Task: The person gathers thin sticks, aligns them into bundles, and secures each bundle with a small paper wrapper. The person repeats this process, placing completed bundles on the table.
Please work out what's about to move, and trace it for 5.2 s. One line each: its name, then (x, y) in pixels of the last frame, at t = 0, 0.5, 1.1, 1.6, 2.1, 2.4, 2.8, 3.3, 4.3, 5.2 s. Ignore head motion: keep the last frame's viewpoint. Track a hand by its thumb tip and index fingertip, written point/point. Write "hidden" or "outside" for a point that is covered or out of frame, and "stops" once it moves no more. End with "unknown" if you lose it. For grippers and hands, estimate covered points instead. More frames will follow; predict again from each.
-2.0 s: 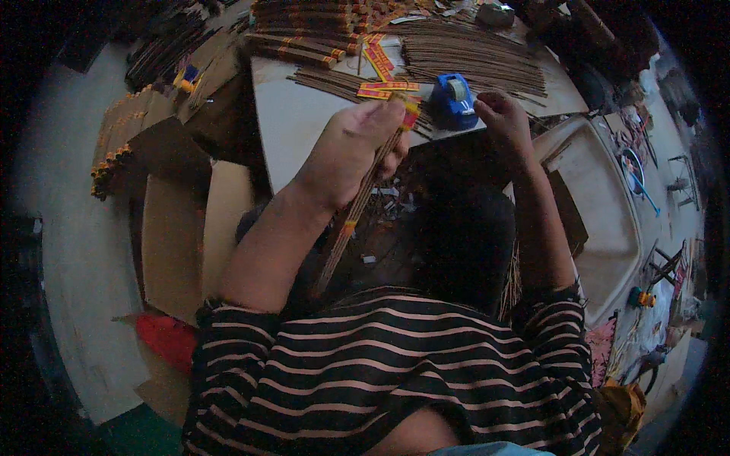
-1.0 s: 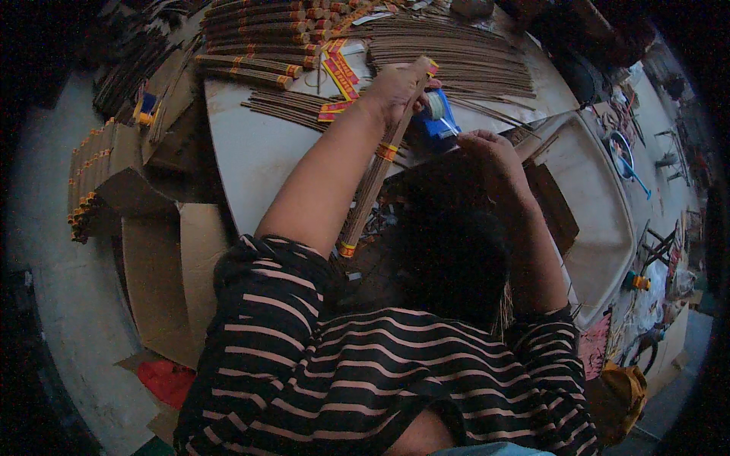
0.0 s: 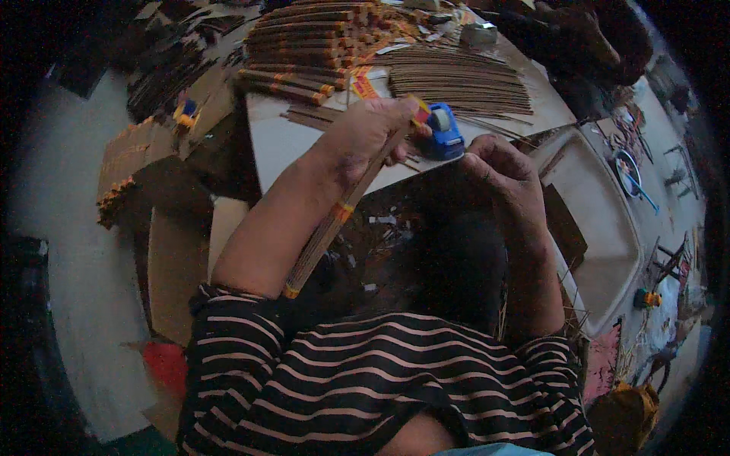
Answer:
stick bundle with red-yellow wrappers: (350, 202) (317, 307) (318, 322) (325, 335) (325, 348) (322, 348) (324, 341) (326, 346) (267, 314) (260, 181)
left hand: (414, 101)/(423, 122) (375, 194)/(389, 221) (370, 222)/(388, 242) (355, 240)/(381, 257) (338, 249)/(379, 266) (331, 255)/(381, 277) (337, 257)/(375, 273) (349, 251)/(373, 276) (191, 203)/(271, 177) (223, 109)/(227, 121)
right hand: (466, 159)/(467, 162) (402, 222)/(407, 221) (385, 242)/(403, 236) (379, 259)/(399, 251) (373, 276)/(384, 238) (379, 281)/(365, 248) (381, 259)/(368, 233) (371, 274)/(362, 240) (408, 204)/(392, 176) (341, 230)/(349, 195)

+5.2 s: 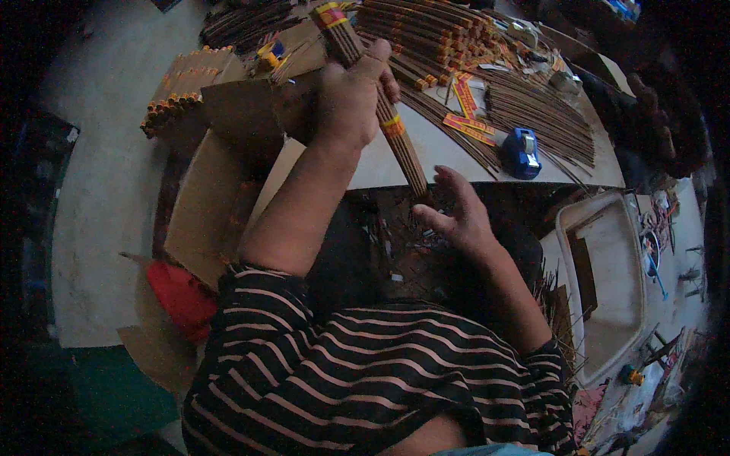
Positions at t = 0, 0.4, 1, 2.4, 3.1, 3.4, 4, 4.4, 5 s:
stick bundle with red-yellow wrappers: (390, 125) (383, 166) (312, 123) hidden hidden hidden hidden hidden hidden
left hand: (388, 47)/(379, 60) (352, 67)/(365, 91) (302, 117)/(323, 130) (254, 221)/(251, 218) (419, 136)/(427, 138) (453, 148)/(457, 152) (452, 160)/(455, 165) stops
right hand: (426, 203)/(441, 175) (389, 236)/(399, 237) (340, 228)/(354, 224) (404, 217)/(410, 214) (556, 170)/(562, 159) (549, 163)/(554, 143) (542, 140)/(545, 121) (540, 142)/(547, 127) (547, 138)/(550, 128)

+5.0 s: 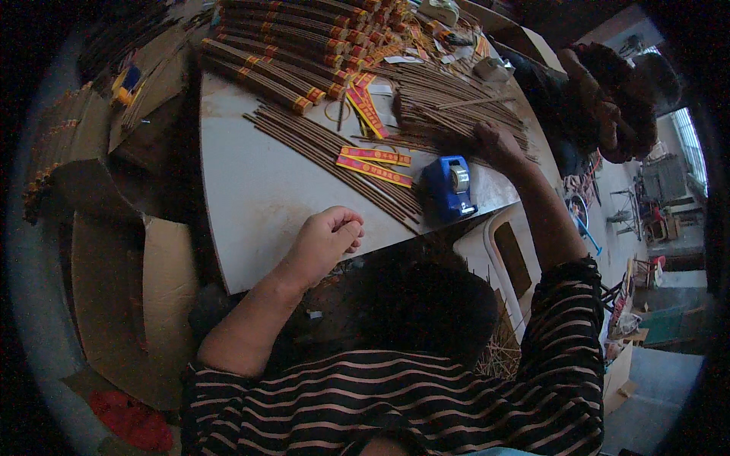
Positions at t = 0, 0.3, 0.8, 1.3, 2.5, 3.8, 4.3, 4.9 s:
bunch of loose brown sticks: (454, 128) (464, 116) (523, 104) (311, 295) (243, 170) (254, 269) (263, 267) (277, 268)
left hand: (357, 226)/(361, 225) (356, 225)/(361, 225) (362, 221)/(365, 218) (278, 221)/(308, 193) (289, 134)/(268, 79) (212, 183)/(221, 190) (215, 199)/(247, 193) (217, 189)/(255, 180)
right hand: (473, 146)/(476, 133) (484, 132)/(484, 122) (522, 122)/(524, 118) (330, 331)/(336, 310) (239, 208)/(235, 182) (304, 331)/(308, 311) (309, 329)/(312, 324) (327, 310)/(307, 320)

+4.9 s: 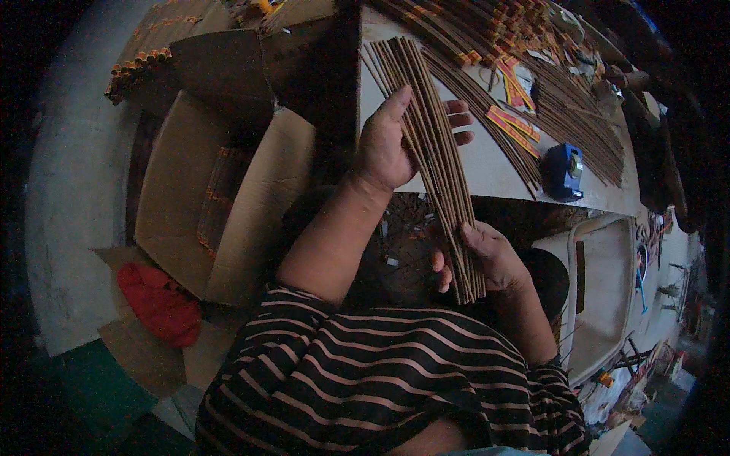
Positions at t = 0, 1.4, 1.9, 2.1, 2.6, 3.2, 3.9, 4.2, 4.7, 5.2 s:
left hand: (403, 85)/(441, 91) (446, 123)/(449, 105) (433, 146)/(459, 95) (432, 149)/(460, 98) (444, 130)/(453, 101) (429, 123)/(456, 106) (436, 114)/(451, 104) (428, 115)/(449, 107) (427, 119)/(432, 103) (430, 116)/(430, 103)
right hand: (466, 223)/(436, 232) (439, 237)/(441, 233) (473, 221)/(451, 237) (476, 219)/(451, 233) (466, 229)/(453, 229) (478, 215)/(451, 221) (471, 218)/(448, 222) (472, 215)/(446, 222) (465, 219)/(443, 224) (465, 219)/(443, 225)

